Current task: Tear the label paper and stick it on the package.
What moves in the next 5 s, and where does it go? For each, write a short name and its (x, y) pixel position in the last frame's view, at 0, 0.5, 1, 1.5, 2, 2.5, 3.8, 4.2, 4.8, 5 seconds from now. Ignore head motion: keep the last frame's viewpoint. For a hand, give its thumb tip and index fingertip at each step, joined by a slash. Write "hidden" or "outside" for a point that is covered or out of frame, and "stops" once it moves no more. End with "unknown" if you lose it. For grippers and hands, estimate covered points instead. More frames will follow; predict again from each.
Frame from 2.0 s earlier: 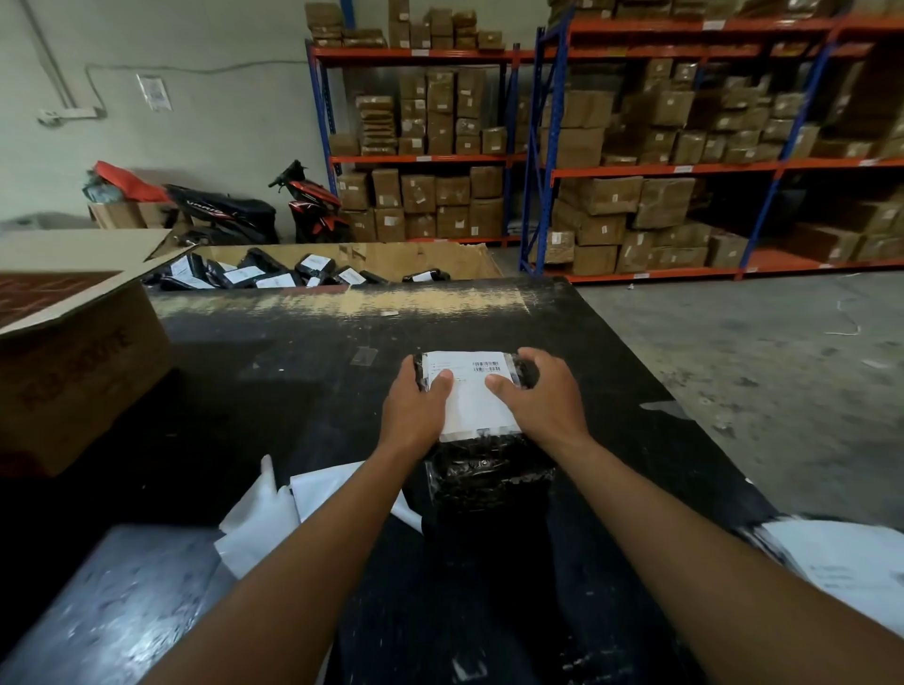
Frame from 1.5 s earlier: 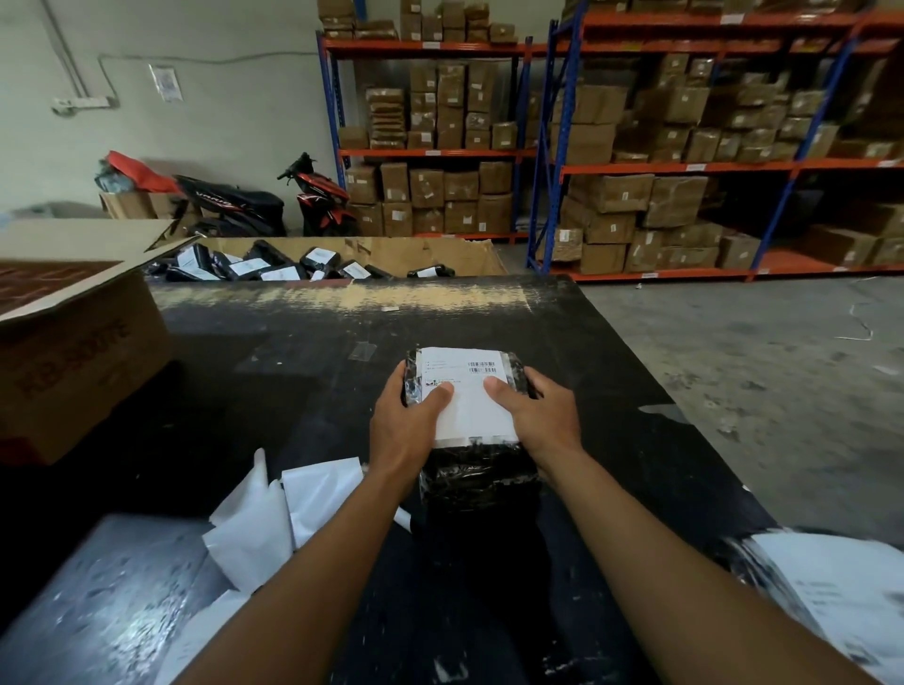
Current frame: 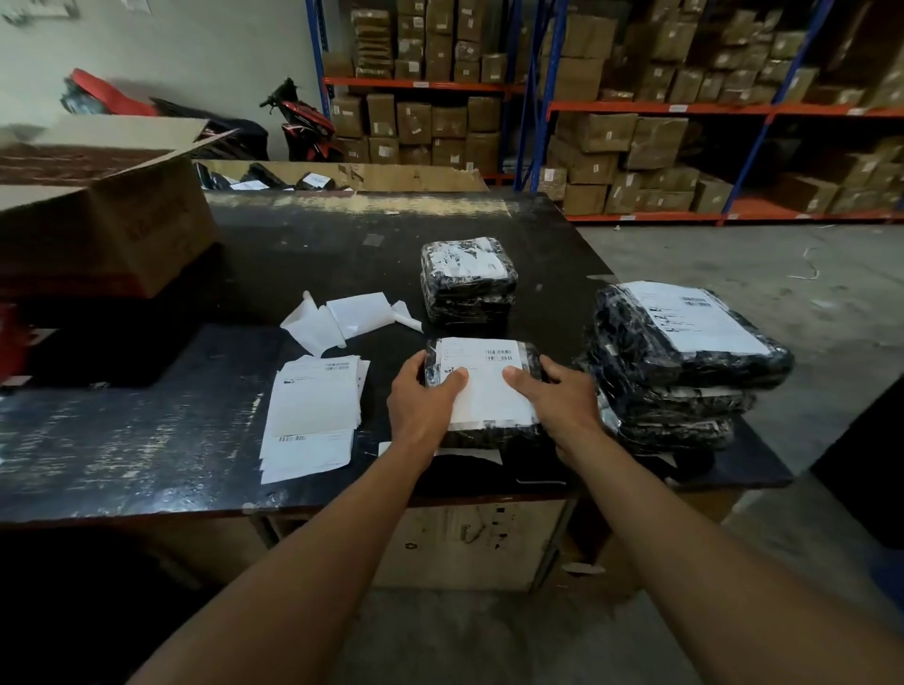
white shipping label: (315, 395) (315, 395) (315, 395) (315, 395) (336, 409) (335, 391) (471, 223) (471, 222) (465, 228) (453, 240)
left hand: (461, 369)/(427, 350) (454, 385)/(425, 363) (457, 383)/(435, 363) (306, 358)/(310, 350) (304, 398)/(299, 381) (297, 346)/(291, 330) (427, 256)/(435, 260) (428, 250)/(435, 253) (430, 240)/(437, 241) (431, 227)/(439, 232)
right hand: (492, 367)/(535, 360) (497, 387)/(532, 377) (503, 381)/(527, 374) (396, 352)/(393, 350) (338, 402)/(352, 392) (335, 361)/(340, 358) (466, 216)/(474, 218) (466, 216)/(476, 218) (458, 223)/(468, 230) (444, 227)/(461, 239)

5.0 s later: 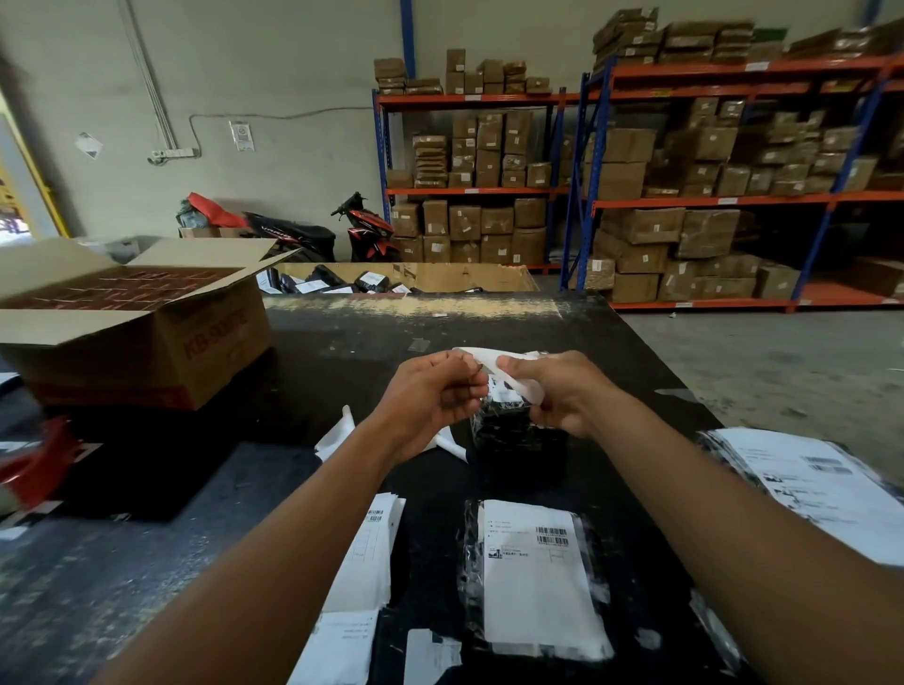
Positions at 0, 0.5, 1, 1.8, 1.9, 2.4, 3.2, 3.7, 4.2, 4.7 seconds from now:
white shipping label: (501, 370) (465, 403) (427, 404) (395, 381) (393, 382) (383, 397) (441, 385) (411, 361) (398, 367) (404, 382)
white label backing paper: hidden hidden hidden hidden hidden (331, 452) (326, 444) (355, 454) (351, 445) (351, 445)
left hand: (477, 366)/(485, 373) (464, 363)/(478, 368) (459, 369)/(471, 378) (411, 389)/(415, 390) (413, 383)/(411, 389) (314, 397)/(315, 402) (275, 424)/(274, 427) (340, 425)/(336, 429) (376, 346)/(384, 375) (390, 378)/(388, 374)
right hand: (492, 362)/(511, 369) (479, 375)/(472, 368) (461, 365)/(464, 378) (458, 390)/(444, 393) (456, 391)/(442, 391) (463, 390)/(446, 391) (471, 364)/(472, 356) (449, 340)/(439, 340) (407, 342)/(405, 350) (410, 425)/(405, 418)

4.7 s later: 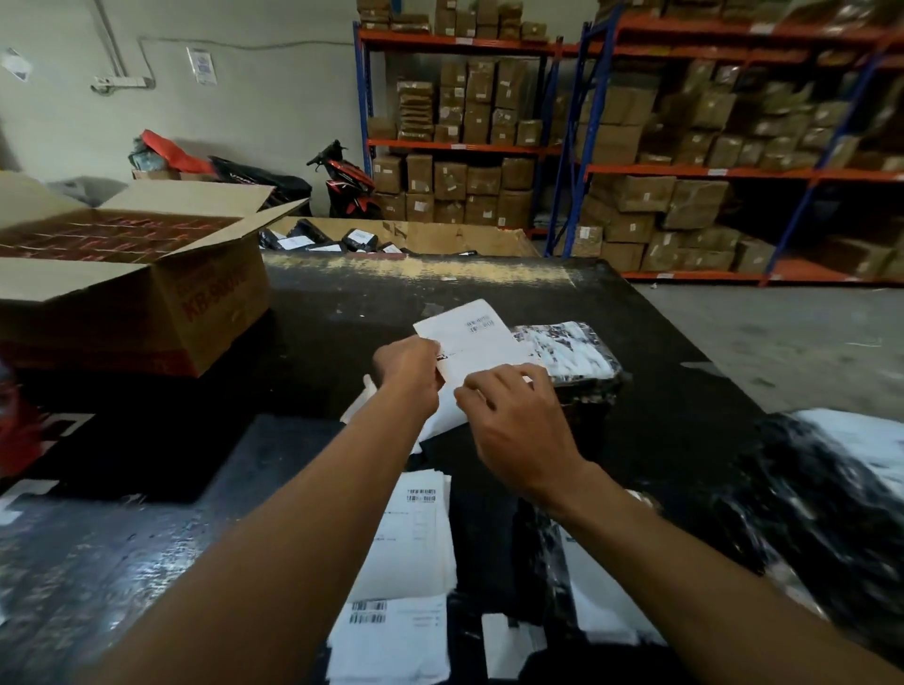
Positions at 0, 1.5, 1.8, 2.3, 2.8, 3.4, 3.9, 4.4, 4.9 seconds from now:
white shipping label: (466, 356) (568, 324) (563, 335) (560, 343) (561, 345) stops
left hand: (439, 349)/(433, 344) (533, 322)/(533, 323) (533, 332)/(498, 322) (532, 338)/(487, 325) (532, 343)/(491, 328) (535, 348)/(491, 329) (536, 345)/(488, 328) (532, 343)/(505, 350) (554, 343)/(549, 328)
right hand: (477, 403)/(468, 395) (600, 323)/(598, 325) (586, 333)/(605, 318) (585, 339)/(605, 327) (588, 342)/(604, 332) (588, 347)/(602, 340) (581, 347)/(605, 344) (582, 347)/(605, 352) (599, 332)/(591, 334)

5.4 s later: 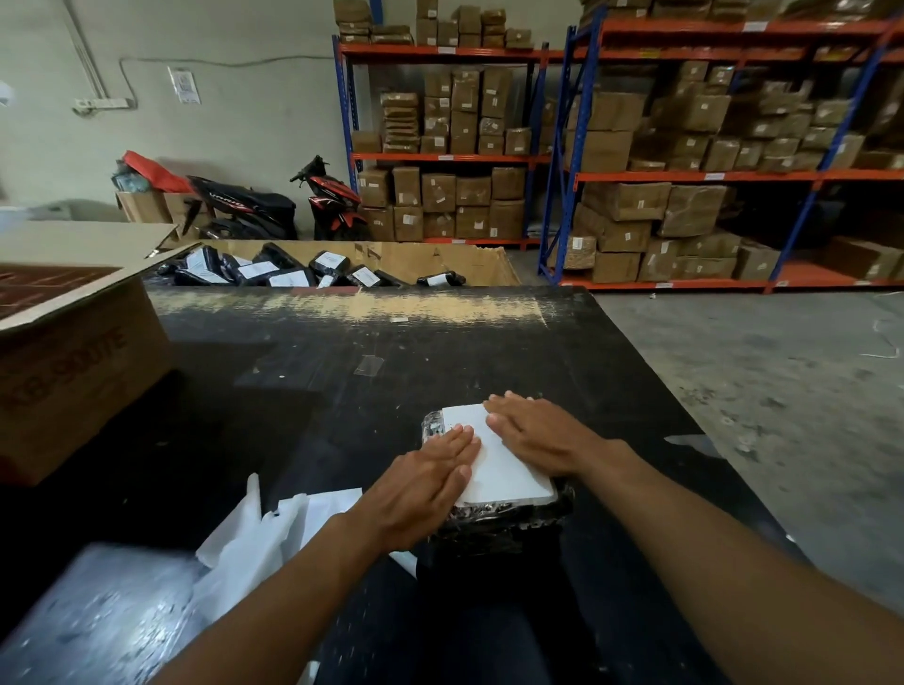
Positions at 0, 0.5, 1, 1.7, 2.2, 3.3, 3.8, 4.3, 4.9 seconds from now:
left hand: (467, 465)/(478, 433) (466, 460)/(478, 433) (462, 461)/(479, 434) (461, 459)/(477, 432) (463, 453)/(477, 429) (467, 467)/(475, 433) (467, 467)/(476, 432) (430, 565)/(445, 515) (474, 474)/(483, 427)
right hand: (492, 413)/(486, 397) (512, 398)/(510, 402) (522, 401)/(522, 420) (502, 450)/(495, 413) (547, 469)/(537, 436) (576, 578)/(560, 483) (510, 494)/(504, 437) (532, 524)/(503, 436) (538, 527)/(503, 436)

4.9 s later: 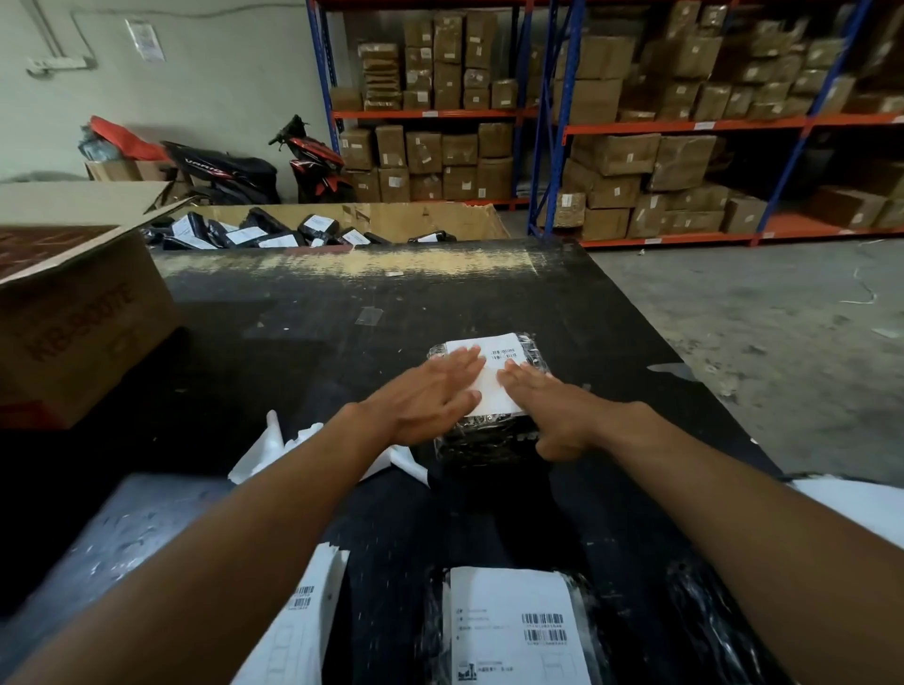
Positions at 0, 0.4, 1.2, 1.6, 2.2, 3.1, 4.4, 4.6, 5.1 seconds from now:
black plastic-wrapped package: (490, 383) (490, 383) (490, 383) (490, 383) (490, 383) (488, 381) (510, 431) (516, 507) outside
white shipping label: (490, 374) (490, 374) (490, 374) (490, 374) (490, 374) (490, 376) (510, 424) (519, 503) outside
left hand: (476, 391)/(482, 353) (462, 385)/(473, 354) (458, 344)/(472, 335) (477, 337)/(488, 330) (450, 349)/(453, 372) (463, 374)/(452, 360) (468, 410)/(458, 400) (469, 481)/(461, 467) (490, 650)/(468, 607)
right hand: (533, 435)/(500, 360) (531, 431)/(500, 360) (510, 396)/(502, 374) (510, 398)/(501, 375) (509, 389)/(511, 393) (512, 353)/(525, 372) (549, 399)/(545, 400) (561, 473)/(557, 478) (601, 632)/(603, 665)

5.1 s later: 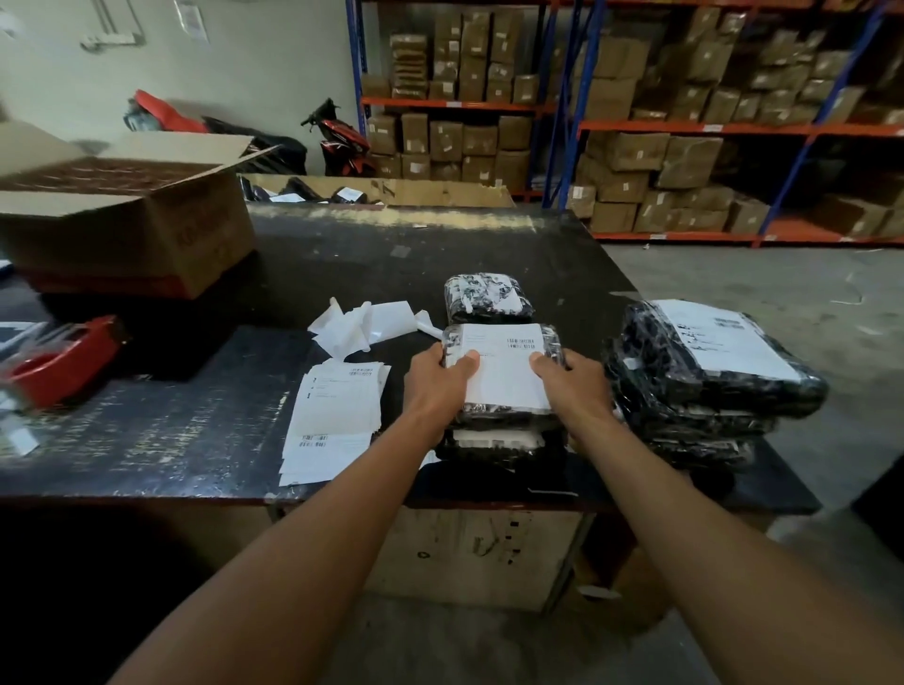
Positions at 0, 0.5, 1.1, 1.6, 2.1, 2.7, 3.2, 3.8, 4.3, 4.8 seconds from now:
white shipping label: (338, 400) (338, 400) (338, 400) (338, 400) (358, 399) (365, 414) (364, 396) (412, 297) (517, 241) (523, 235)
left hand: (476, 352)/(466, 352) (474, 356)/(467, 351) (474, 356)/(465, 355) (383, 333)/(387, 349) (302, 389)/(302, 382) (325, 400)/(316, 382) (316, 355)/(309, 340) (357, 277)/(331, 251) (470, 273)/(470, 279) (474, 258)/(482, 262)
right hand: (535, 355)/(535, 376) (535, 355)/(543, 360) (534, 355)/(559, 350) (492, 331)/(505, 318) (359, 391)/(377, 375) (349, 401)/(370, 384) (341, 357)/(355, 347) (385, 293)/(392, 286) (514, 233)/(518, 227) (526, 222)/(531, 217)

